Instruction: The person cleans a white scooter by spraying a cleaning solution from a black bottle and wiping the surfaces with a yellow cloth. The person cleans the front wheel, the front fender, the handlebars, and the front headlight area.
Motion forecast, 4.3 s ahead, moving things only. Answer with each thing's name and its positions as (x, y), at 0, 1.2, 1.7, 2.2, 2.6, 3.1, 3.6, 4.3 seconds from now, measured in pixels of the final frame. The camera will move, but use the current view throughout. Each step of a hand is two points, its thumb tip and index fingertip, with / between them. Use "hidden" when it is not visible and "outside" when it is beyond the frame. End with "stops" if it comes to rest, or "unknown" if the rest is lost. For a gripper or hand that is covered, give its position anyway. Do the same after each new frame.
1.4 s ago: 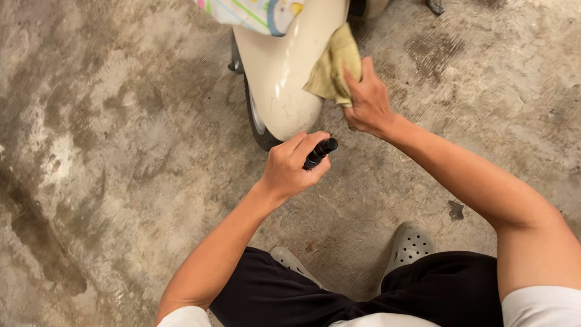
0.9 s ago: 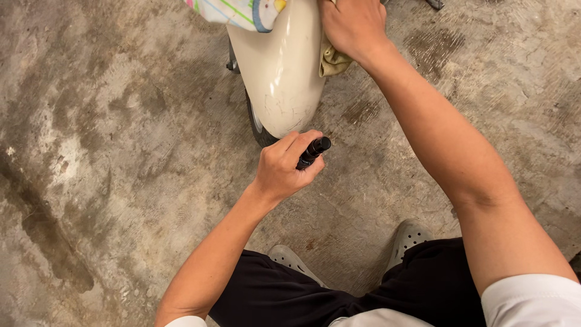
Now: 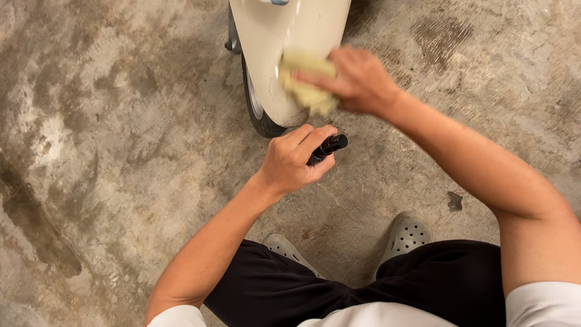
black spray bottle: (325, 150) (318, 147) (324, 150) (309, 160) (287, 156) (272, 147) (233, 165) (187, 87)
yellow cloth: (308, 80) (348, 34) (322, 40) (292, 67) (294, 80) (295, 95) (287, 59) (250, 18)
left hand: (329, 151)/(332, 131) (322, 148)/(326, 128) (328, 151)/(330, 130) (314, 169)/(308, 139) (293, 164)/(286, 136) (278, 154)/(268, 127) (243, 164)/(236, 148) (198, 89)/(188, 65)
right hand: (314, 88)/(295, 76) (349, 21)/(347, 12) (312, 51)/(322, 8) (299, 79)/(277, 51) unknown

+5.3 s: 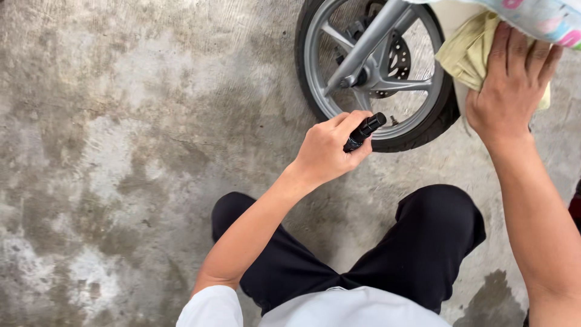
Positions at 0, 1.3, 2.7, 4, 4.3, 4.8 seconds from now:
black spray bottle: (362, 133) (331, 45) (350, 78) (303, 14) (305, 14) (305, 8)
yellow cloth: (477, 55) (445, 42) (516, 167) outside outside outside
left hand: (369, 137)/(370, 116) (331, 55)/(345, 32) (359, 86)/(370, 63) (303, 24)/outside (304, 23)/outside (304, 17)/outside
right hand: (484, 72)/(508, 28) (442, 65)/(480, 48) (498, 158)/(529, 177) outside outside outside

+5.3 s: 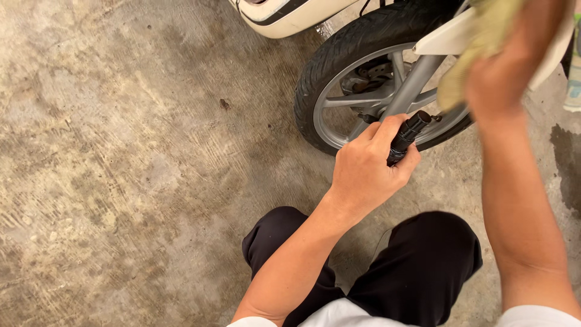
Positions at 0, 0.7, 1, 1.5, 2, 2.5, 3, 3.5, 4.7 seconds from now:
black spray bottle: (406, 137) (406, 133) (436, 128) (385, 134) (402, 131) (401, 130) (403, 133) (402, 133) (407, 140)
yellow cloth: (479, 45) (442, 38) (446, 59) (414, 47) (421, 47) (435, 33) (432, 33) (429, 41) (437, 42)
left hand: (413, 142)/(407, 117) (415, 135)/(406, 112) (442, 133)/(437, 109) (388, 147)/(381, 124) (397, 148)/(393, 123) (398, 146)/(393, 121) (398, 147)/(395, 124) (399, 148)/(394, 123) (403, 156)/(398, 134)
right hand: (479, 43)/outside (459, 50)/(459, 13) (454, 68)/(456, 45) (411, 58)/(422, 29) (397, 75)/(419, 31) (416, 35)/(422, 42) (405, 45)/(418, 47) (406, 50)/(417, 44) (427, 39)/(428, 32)

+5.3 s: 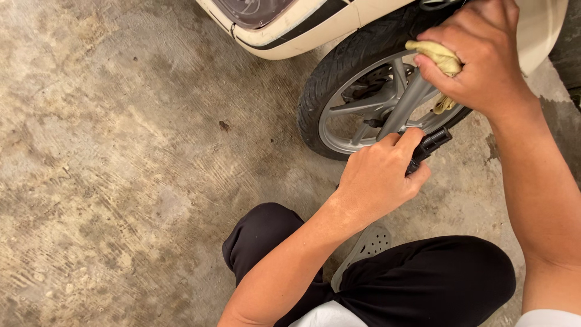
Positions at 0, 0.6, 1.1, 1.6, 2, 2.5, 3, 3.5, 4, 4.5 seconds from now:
black spray bottle: (426, 148) (419, 145) (396, 158) (388, 174) (388, 142) (396, 107) (401, 104) (400, 94) (403, 111) (379, 136)
yellow cloth: (439, 60) (456, 27) (447, 62) (473, 85) (439, 134) (404, 185) (395, 189) (390, 187) (397, 185) (406, 114)
left hand: (425, 164)/(416, 142) (418, 158)/(411, 137) (402, 160)/(405, 133) (395, 178)/(410, 138) (392, 145)/(413, 118) (394, 111)/(414, 92) (397, 107)/(419, 89) (405, 92)/(420, 73) (400, 113)/(422, 94) (374, 141)/(389, 115)
right hand: (431, 56)/(433, 45) (434, 53)/(447, 23) (450, 68)/(460, 39) (486, 80)/(497, 55) (441, 129)/(445, 105) (403, 177)/(397, 157) (393, 180)/(387, 161) (388, 180)/(381, 162) (392, 182)/(387, 161) (406, 126)/(414, 99)

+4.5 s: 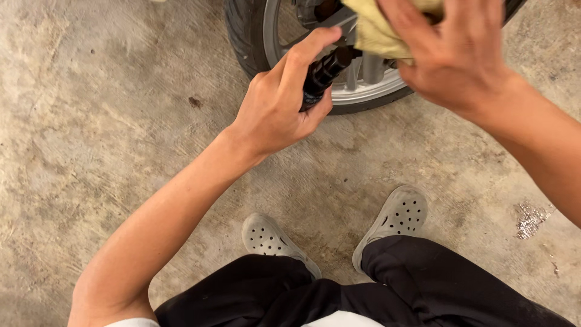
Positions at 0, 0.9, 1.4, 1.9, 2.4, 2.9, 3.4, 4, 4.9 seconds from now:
black spray bottle: (324, 76) (271, 124) (323, 164) (357, 175) (374, 160) (367, 94) (463, 152) (234, 102) (280, 62)
yellow cloth: (386, 25) (358, 31) (430, 5) (421, 4) outside outside (498, 93) outside outside
left hand: (327, 86)/(319, 36) (290, 132)/(295, 108) (321, 174)/(348, 158) (346, 183)/(377, 167) (368, 168)/(414, 144) (380, 118)/outside (461, 178)/(555, 129) (238, 113)/(247, 83) (285, 72)/(295, 32)
right hand: (394, 46)/outside (400, 68)/(336, 29) (438, 48)/outside (386, 43)/outside (397, 30)/outside (418, 24)/outside (460, 129)/(510, 69) (386, 32)/outside (369, 8)/outside

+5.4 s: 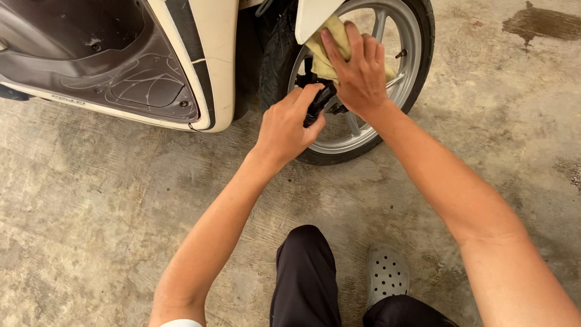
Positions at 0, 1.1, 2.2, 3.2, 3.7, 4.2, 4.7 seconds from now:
yellow cloth: (332, 50) (335, 55) (344, 59) (338, 50) (336, 58) (333, 54) (328, 46)
right hand: (336, 63)/(328, 33) (332, 67)/(327, 42) (353, 69)/(333, 50) (339, 61)/(328, 31) (336, 65)/(324, 40) (325, 74)/(331, 35) (328, 62)/(330, 24)

